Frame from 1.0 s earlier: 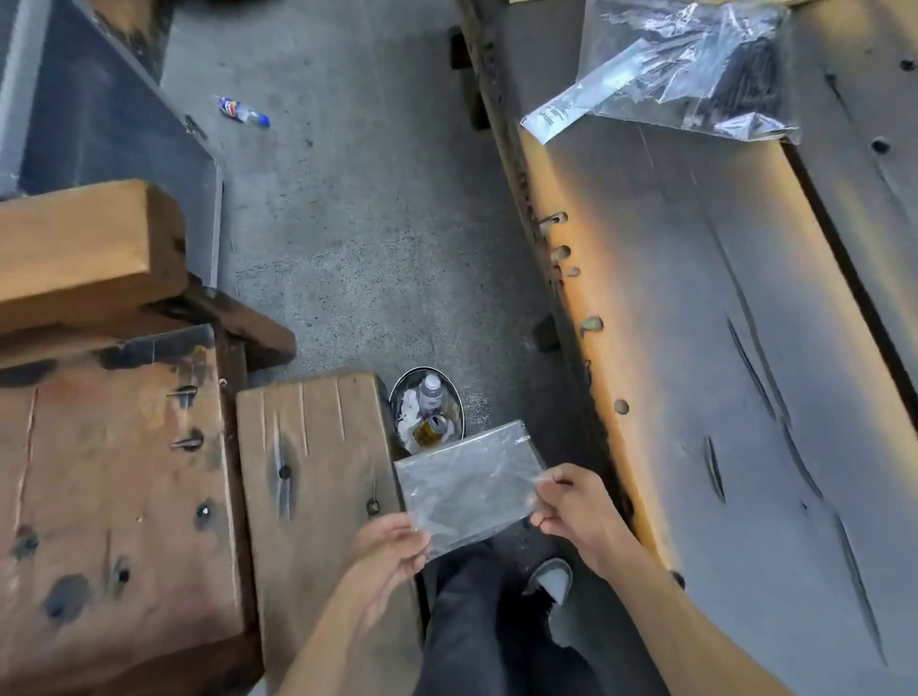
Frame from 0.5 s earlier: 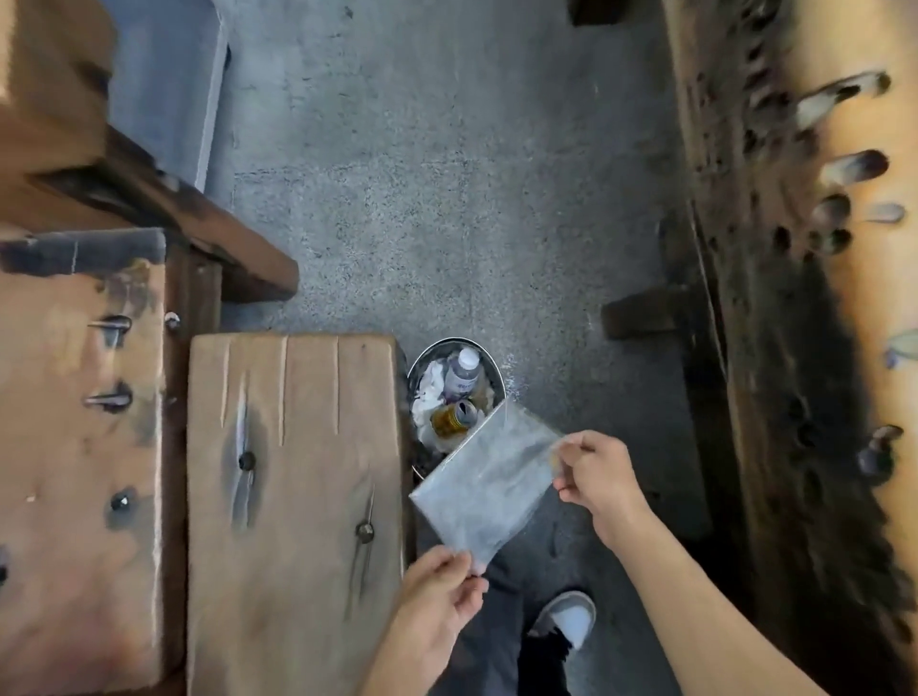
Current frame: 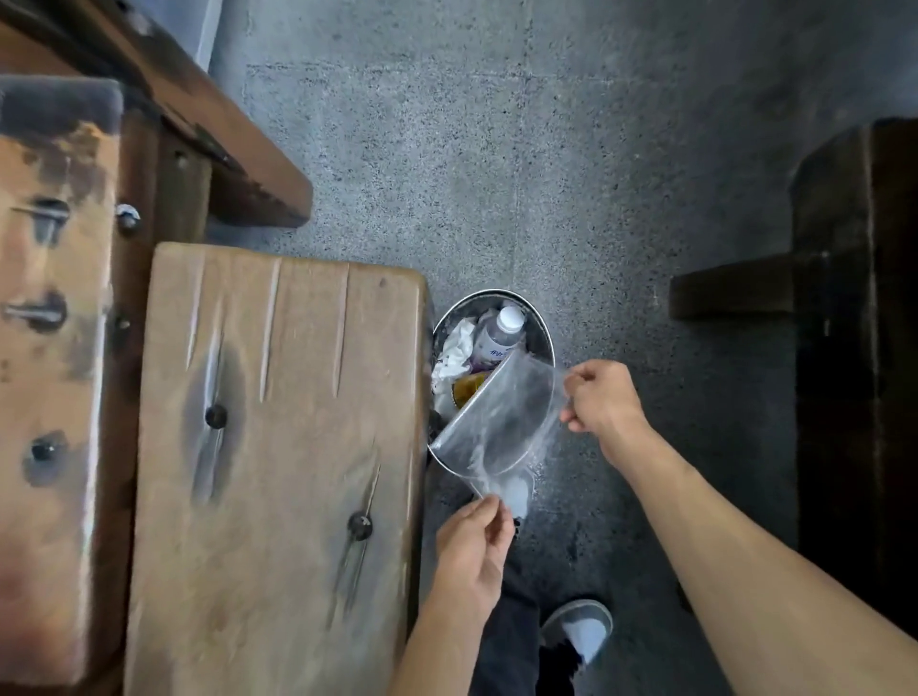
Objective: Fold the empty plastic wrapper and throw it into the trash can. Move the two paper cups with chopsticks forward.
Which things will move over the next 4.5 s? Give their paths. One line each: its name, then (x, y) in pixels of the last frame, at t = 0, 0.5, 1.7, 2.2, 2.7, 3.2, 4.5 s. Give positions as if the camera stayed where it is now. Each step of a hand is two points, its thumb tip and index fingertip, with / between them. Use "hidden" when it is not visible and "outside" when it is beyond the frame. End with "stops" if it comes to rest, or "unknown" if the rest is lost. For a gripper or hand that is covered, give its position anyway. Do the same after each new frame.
right hand: (576, 384)/(561, 387) (648, 406)/(634, 381) unknown

